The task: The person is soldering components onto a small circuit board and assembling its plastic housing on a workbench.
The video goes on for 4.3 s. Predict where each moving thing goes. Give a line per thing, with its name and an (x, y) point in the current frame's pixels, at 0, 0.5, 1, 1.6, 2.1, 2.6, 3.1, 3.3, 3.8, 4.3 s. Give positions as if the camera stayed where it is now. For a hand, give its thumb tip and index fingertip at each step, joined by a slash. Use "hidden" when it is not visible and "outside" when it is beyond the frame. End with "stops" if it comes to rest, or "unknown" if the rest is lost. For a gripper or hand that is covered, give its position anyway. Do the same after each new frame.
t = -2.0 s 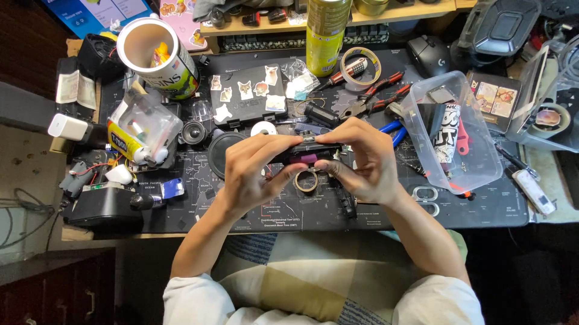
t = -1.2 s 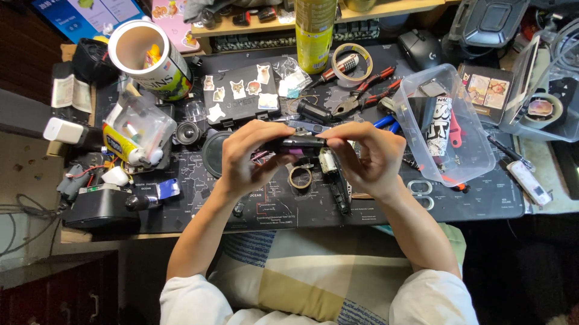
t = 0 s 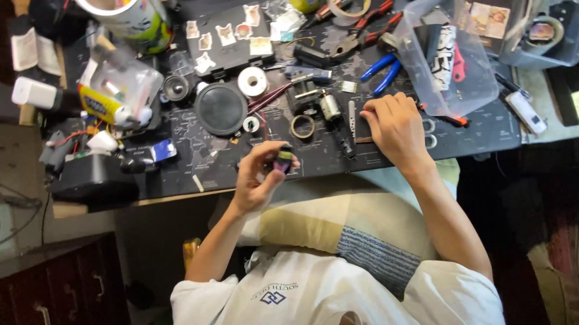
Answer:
black plastic housing shell: (280, 157) (297, 172) (299, 161) (301, 158) (309, 156) (310, 156) (312, 155) (313, 154) (317, 154) (316, 150)
small circuit board with purple battery: (282, 165) (300, 179) (298, 169) (299, 166) (305, 165) (305, 165) (307, 165) (308, 164) (311, 165) (314, 161)
left hand: (283, 173)/(284, 144) (300, 185)/(303, 158) (304, 172)/(304, 150) (302, 169)/(304, 149) (308, 168)/(310, 147) (309, 169)/(311, 149) (309, 169)/(310, 147) (311, 168)/(310, 147) (316, 166)/(313, 143) (319, 164)/(308, 131)
right hand: (362, 108)/(370, 110) (335, 170)/(338, 157) (321, 157)/(322, 160) (321, 146)/(323, 152) (324, 154)/(325, 146) (326, 154)/(325, 145) (326, 162)/(323, 162) (325, 158)/(320, 158) (329, 160)/(339, 155) (327, 157)/(331, 136)

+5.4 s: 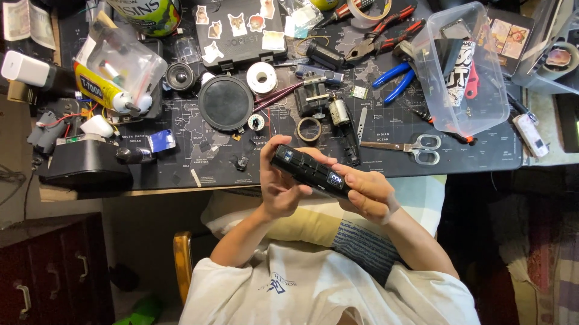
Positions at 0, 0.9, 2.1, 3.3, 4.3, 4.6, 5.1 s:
black plastic housing shell: (311, 172) (308, 168) (313, 136) (327, 191) (338, 210) (308, 162) (300, 150)
small circuit board with purple battery: hidden hidden (323, 158) hidden hidden (317, 184) hidden
left hand: (307, 192)/(284, 136) (295, 184)/(282, 130) (324, 159)/(292, 108) (337, 194)/(331, 169) (345, 200)/(349, 178) (299, 173)/(325, 146) (286, 161)/(317, 147)
right hand: (334, 195)/(351, 196) (332, 191)/(343, 192) (329, 169)/(334, 163) (327, 202)/(340, 183) (331, 198)/(344, 184) (308, 195)/(337, 184) (301, 191)/(299, 172)

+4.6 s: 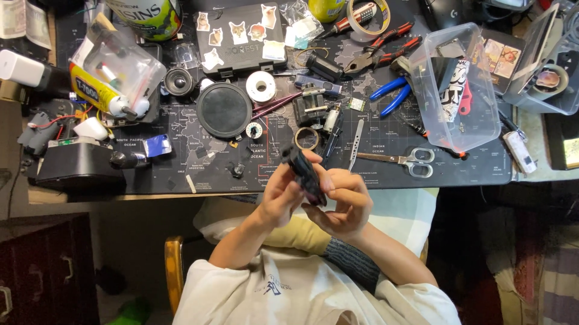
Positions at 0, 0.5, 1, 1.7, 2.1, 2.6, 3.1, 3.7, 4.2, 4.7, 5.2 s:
black plastic housing shell: (304, 174) (296, 161) (277, 172) (281, 158) (300, 138) (312, 135) (311, 135) (305, 130) (305, 123) (317, 132) (322, 142)
small circuit board with purple battery: (312, 196) hidden hidden hidden (293, 157) (289, 153) (288, 155) (288, 145) (286, 145) (285, 145) (272, 147)
left hand: (295, 185)/(321, 158) (282, 171)/(313, 158) (265, 169)/(290, 167) (270, 160)/(298, 156) (293, 159)/(301, 141) (296, 153)/(287, 146) (292, 160)/(283, 148) (297, 153)/(311, 135) (305, 149)/(305, 140) (303, 151)/(290, 135) (286, 158)/(278, 140)
right hand: (303, 206)/(332, 197) (297, 203)/(295, 184) (318, 195)/(315, 154) (276, 169)/(280, 119) (309, 144)/(302, 111) (320, 142)/(322, 114) (318, 146)/(323, 116) (307, 143)/(314, 112) (314, 131)/(320, 100) (326, 141)/(334, 109) (333, 158)/(347, 123)

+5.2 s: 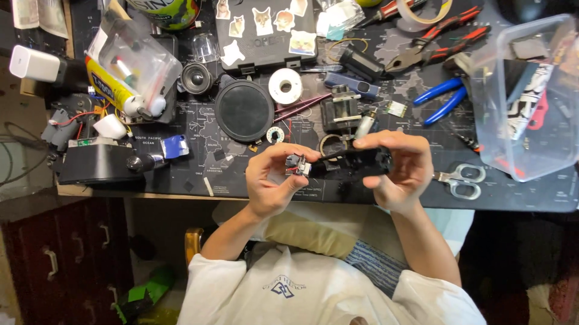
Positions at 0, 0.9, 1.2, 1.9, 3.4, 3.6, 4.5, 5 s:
black plastic housing shell: (353, 163) (355, 174) (354, 176) (400, 193) (433, 136) stops
small circuit board with purple battery: (296, 166) (291, 162) (291, 164) (287, 179) (311, 161) (309, 161) (301, 161) (296, 155)
left hand: (310, 181)/(302, 157) (285, 174)/(301, 148) (281, 171)/(302, 148) (287, 193)/(266, 168) (289, 165)/(287, 164) (288, 166)/(286, 168) (280, 172)/(281, 172) (276, 167)/(278, 170)
right hand: (365, 184)/(385, 143) (373, 193)/(394, 150) (376, 193)/(394, 151) (382, 205)/(407, 200) (554, 253)/(542, 245) (519, 264)/(511, 257) unknown

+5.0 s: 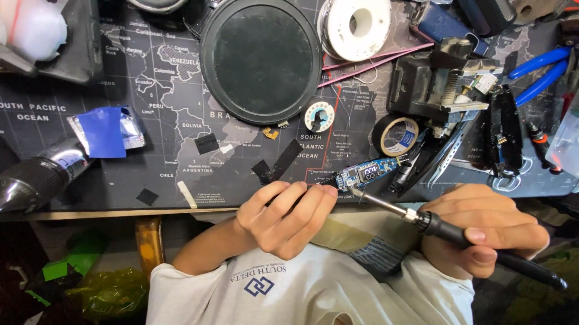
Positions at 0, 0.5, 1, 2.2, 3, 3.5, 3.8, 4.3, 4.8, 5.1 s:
small circuit board with purple battery: (366, 172) (368, 171) (368, 174) (370, 174) (373, 175) (373, 175) (374, 177) (358, 178) (362, 177) (377, 176)
black-handled soldering iron: (448, 231) (422, 240) (419, 246) (413, 253) (407, 255) (404, 256) (405, 259) (385, 212) (391, 212) (417, 230)
left hand: (331, 189)/(330, 191) (333, 187)/(332, 190) (333, 189)/(332, 190) (334, 187)/(335, 191) (335, 188)/(334, 190) (335, 189)/(334, 191) (334, 191)/(335, 191) (328, 201)/(328, 201) (335, 199)/(336, 199) (338, 198)/(337, 195)
right hand: (489, 247)/(484, 235) (458, 272)/(456, 253) (455, 280)/(451, 261) (437, 292)/(441, 269) (424, 296)/(428, 274) (420, 294)/(425, 273) (425, 302)/(428, 277) (362, 221)/(371, 205) (369, 205)/(382, 213) (388, 223)/(403, 241)

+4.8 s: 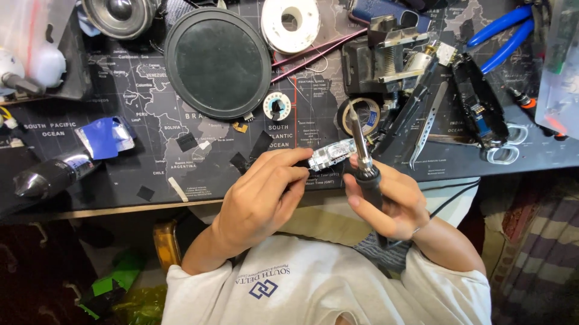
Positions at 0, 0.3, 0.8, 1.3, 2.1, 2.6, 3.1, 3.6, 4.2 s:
small circuit board with purple battery: (332, 154) (336, 148) (330, 145) (327, 141) (324, 158) (327, 160) (331, 163) (334, 163) (327, 165)
black-handled soldering iron: (371, 188) (392, 201) (432, 205) (413, 155) (344, 156) (343, 153) (342, 155) (343, 155) (339, 155)
left hand: (302, 174)/(302, 174) (304, 173)/(303, 169) (290, 177)/(292, 168) (280, 157)/(279, 145) (307, 157)/(309, 157) (309, 156)/(307, 158) (316, 156)/(315, 158) (318, 159)/(320, 162) (310, 161)/(304, 157)
right hand: (351, 185)/(359, 189) (368, 198)/(377, 211) (455, 215)/(405, 197) (444, 165)/(445, 163) (348, 179)/(332, 172) (340, 175)/(330, 173) (337, 175)/(333, 174) (344, 177)/(335, 173) (340, 178)/(333, 173)

